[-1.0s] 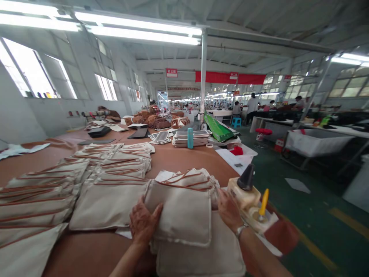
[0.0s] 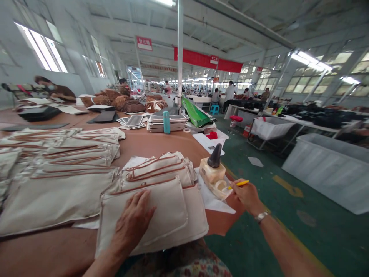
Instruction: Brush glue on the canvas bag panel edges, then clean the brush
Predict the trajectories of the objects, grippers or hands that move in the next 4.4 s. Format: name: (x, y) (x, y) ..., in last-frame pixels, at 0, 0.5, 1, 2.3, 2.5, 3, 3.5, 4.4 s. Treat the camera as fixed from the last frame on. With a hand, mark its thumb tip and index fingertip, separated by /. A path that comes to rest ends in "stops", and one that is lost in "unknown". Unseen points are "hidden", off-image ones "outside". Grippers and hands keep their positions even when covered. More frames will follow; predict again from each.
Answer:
yellow-handled glue brush: (238, 185) (241, 193) (240, 205) (217, 190) (211, 208) (241, 200) (245, 206) (212, 209)
cream canvas panel with brown trim: (147, 214) (147, 214) (145, 219) (151, 257) (146, 241) (160, 256) (118, 251) (120, 271)
left hand: (152, 206)/(150, 192) (162, 196)/(162, 185) (163, 192)/(162, 186) (169, 241)/(171, 236) (172, 253)/(165, 245) (184, 244)/(173, 229) (140, 193)/(137, 200) (139, 235)/(140, 234)
right hand: (230, 181)/(232, 187) (237, 194)/(236, 193) (235, 204)/(235, 201) (214, 186)/(217, 192) (210, 199)/(214, 203) (239, 193)/(244, 202) (245, 202)/(254, 212) (212, 202)/(219, 215)

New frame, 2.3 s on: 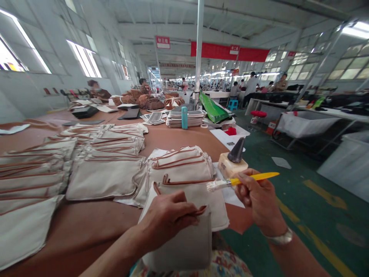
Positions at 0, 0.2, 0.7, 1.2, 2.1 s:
yellow-handled glue brush: (241, 180) (236, 196) (270, 191) (273, 199) (235, 197)
cream canvas panel with brown trim: (179, 231) (174, 216) (190, 227) (150, 222) (152, 238)
left hand: (195, 219)/(195, 216) (199, 228)/(191, 222) (215, 218)/(200, 208) (166, 177)/(163, 183) (166, 212)/(167, 212)
right hand: (239, 176)/(242, 182) (236, 186)/(239, 191) (269, 183)/(274, 192) (275, 193)/(285, 205) (237, 191)/(244, 204)

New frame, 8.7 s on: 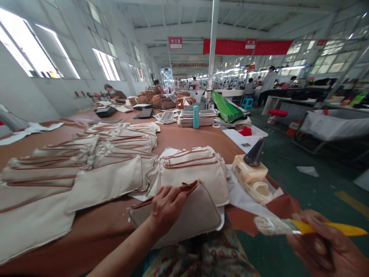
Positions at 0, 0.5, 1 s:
yellow-handled glue brush: (306, 228) (305, 233) (261, 203)
cream canvas panel with brown trim: (182, 214) (178, 221) (182, 222)
left hand: (185, 197)/(186, 199) (188, 205)/(187, 208) (192, 203)/(199, 193)
right hand: (306, 221)/(306, 223) (307, 224)/(319, 241) (263, 195)/(269, 203)

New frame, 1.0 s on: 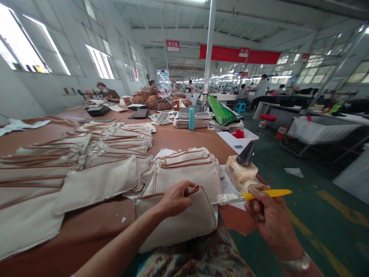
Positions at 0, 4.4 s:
yellow-handled glue brush: (251, 196) (272, 207)
cream canvas panel with brown trim: (178, 219) (117, 160)
left hand: (188, 200)/(194, 191) (208, 164)/(205, 164)
right hand: (253, 189)/(258, 197) (274, 198)/(276, 209)

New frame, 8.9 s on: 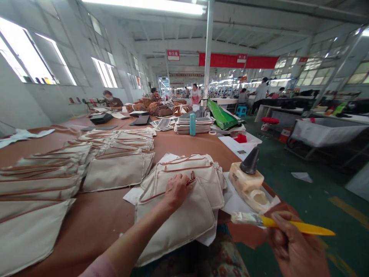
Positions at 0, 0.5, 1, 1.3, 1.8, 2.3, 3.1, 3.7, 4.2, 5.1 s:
yellow-handled glue brush: (274, 223) (274, 227) (241, 208) (219, 198) (238, 200) (234, 235) (232, 262) hidden hidden (305, 207)
cream canvas panel with brown trim: (176, 219) (171, 230) (170, 241) (172, 250) (175, 251) (157, 256) (157, 251) (163, 230) (98, 175) (98, 175)
cream canvas panel with brown trim: (205, 186) (205, 186) (205, 186) (205, 186) (205, 186) (205, 186) (205, 186) (205, 186) (205, 186) (196, 181)
left hand: (191, 186)/(189, 184) (177, 204)/(174, 208) (185, 216)/(193, 210) (191, 228)/(198, 225) (196, 229)/(195, 228) (196, 259)/(198, 264) (196, 271)/(199, 275) (163, 206)/(155, 209) (166, 157)/(167, 154) (202, 173)/(201, 172)
right hand: (275, 214)/(276, 221) (272, 217)/(280, 231) (241, 199)/(246, 207) (218, 193)/(222, 200) (232, 194)/(235, 201) (228, 223)/(233, 231) (228, 255)/(231, 265) unknown

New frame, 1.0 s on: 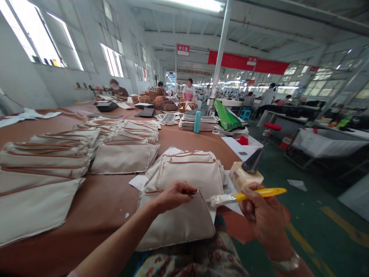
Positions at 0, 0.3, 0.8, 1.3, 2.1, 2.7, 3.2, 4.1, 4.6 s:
yellow-handled glue brush: (245, 196) (225, 187) (243, 190) (237, 217) (236, 237) hidden hidden (301, 203) (309, 208)
cream canvas panel with brown trim: (176, 221) (180, 227) (180, 230) (165, 230) (165, 227) (170, 211) (113, 157) stops
left hand: (190, 201)/(198, 197) (198, 210)/(203, 209) (201, 213)/(200, 212) (201, 235)/(202, 241) (202, 245)/(203, 249) (172, 190)/(164, 193) (174, 148)/(175, 146) (207, 167)/(205, 166) (201, 173)/(199, 175)
right hand: (246, 189)/(249, 196) (225, 182)/(227, 189) (238, 184)/(239, 191) (233, 207)/(237, 215) (233, 231)/(235, 239) unknown

